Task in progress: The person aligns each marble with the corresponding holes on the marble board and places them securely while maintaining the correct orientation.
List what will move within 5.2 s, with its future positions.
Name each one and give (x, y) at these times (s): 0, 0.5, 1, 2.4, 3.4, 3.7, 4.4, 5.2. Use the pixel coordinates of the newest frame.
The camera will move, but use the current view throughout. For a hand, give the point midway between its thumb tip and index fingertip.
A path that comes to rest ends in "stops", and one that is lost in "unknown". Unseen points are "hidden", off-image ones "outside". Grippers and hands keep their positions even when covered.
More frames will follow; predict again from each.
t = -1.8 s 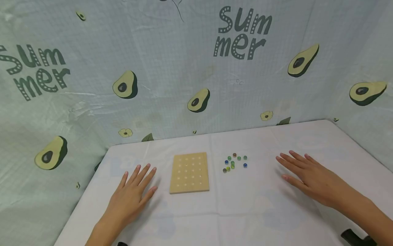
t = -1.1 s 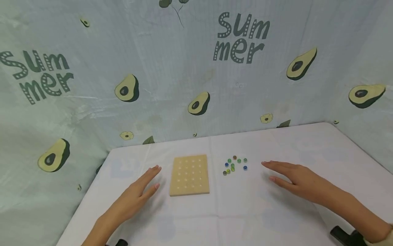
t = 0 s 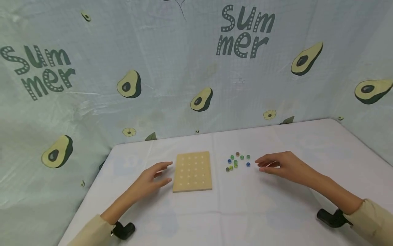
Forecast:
blue glass marble: (248, 165) (248, 165) (248, 165) (248, 165) (249, 166) (249, 165) (238, 160) (218, 158)
right hand: (255, 168) (250, 165) (251, 163) (247, 167) (247, 168) (248, 167) (237, 162) (216, 160)

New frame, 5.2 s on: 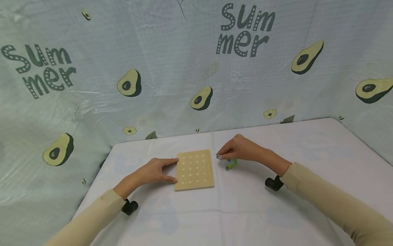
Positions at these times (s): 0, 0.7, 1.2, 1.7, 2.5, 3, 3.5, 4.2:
blue glass marble: (219, 156) (200, 157) (188, 152) (182, 153) (184, 155) stops
right hand: (216, 158) (197, 158) (186, 154) (180, 155) (181, 155) (181, 156) (181, 156) (232, 146)

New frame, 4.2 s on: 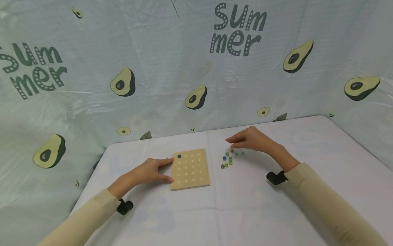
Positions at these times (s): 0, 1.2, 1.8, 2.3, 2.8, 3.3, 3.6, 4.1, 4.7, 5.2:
green glass marble: (243, 153) (242, 153) (242, 152) (238, 149) (234, 148) (225, 149) (219, 150) (207, 151) (197, 151) (186, 153)
right hand: (226, 145) (241, 154) (240, 153) (237, 151) (233, 150) (224, 151) (218, 152) (206, 152) (194, 153) (184, 154)

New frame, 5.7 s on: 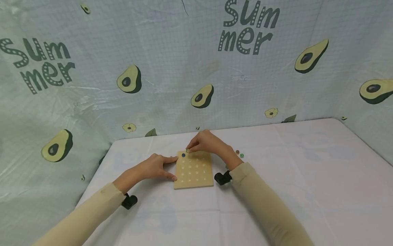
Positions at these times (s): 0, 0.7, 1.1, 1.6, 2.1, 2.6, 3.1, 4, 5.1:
green glass marble: (242, 156) (242, 156) (242, 156) (242, 156) (242, 156) (242, 155) (241, 155) (241, 151) (225, 149)
right hand: (185, 152) (186, 153) (187, 154) (211, 142) (240, 150) (240, 155) (240, 156) (239, 153) (224, 151)

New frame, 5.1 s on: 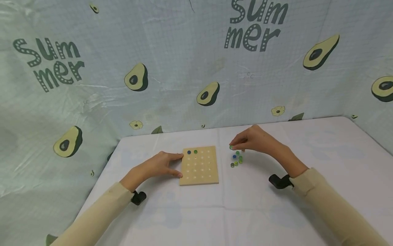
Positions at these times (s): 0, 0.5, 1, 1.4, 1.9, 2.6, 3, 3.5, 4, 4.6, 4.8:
green glass marble: (231, 147) (223, 147) (212, 147) (206, 148) (202, 146) (202, 149) stops
right hand: (229, 149) (221, 148) (210, 149) (204, 149) (199, 147) (198, 148) (198, 150) (198, 150) (219, 143) (240, 150) (240, 151)

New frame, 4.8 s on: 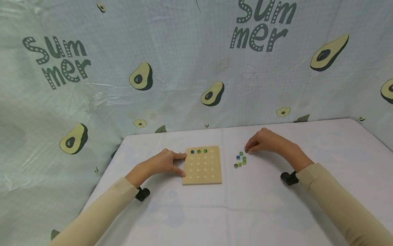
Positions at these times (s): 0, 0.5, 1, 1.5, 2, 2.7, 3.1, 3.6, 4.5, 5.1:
reddish-brown glass marble: (247, 151) (246, 150) (246, 150) (244, 146) (239, 146) (231, 146) (226, 146) (217, 147) (212, 150) (212, 150)
right hand: (244, 152) (244, 152) (244, 151) (242, 147) (237, 148) (230, 148) (224, 148) (214, 148) (209, 151) (208, 152)

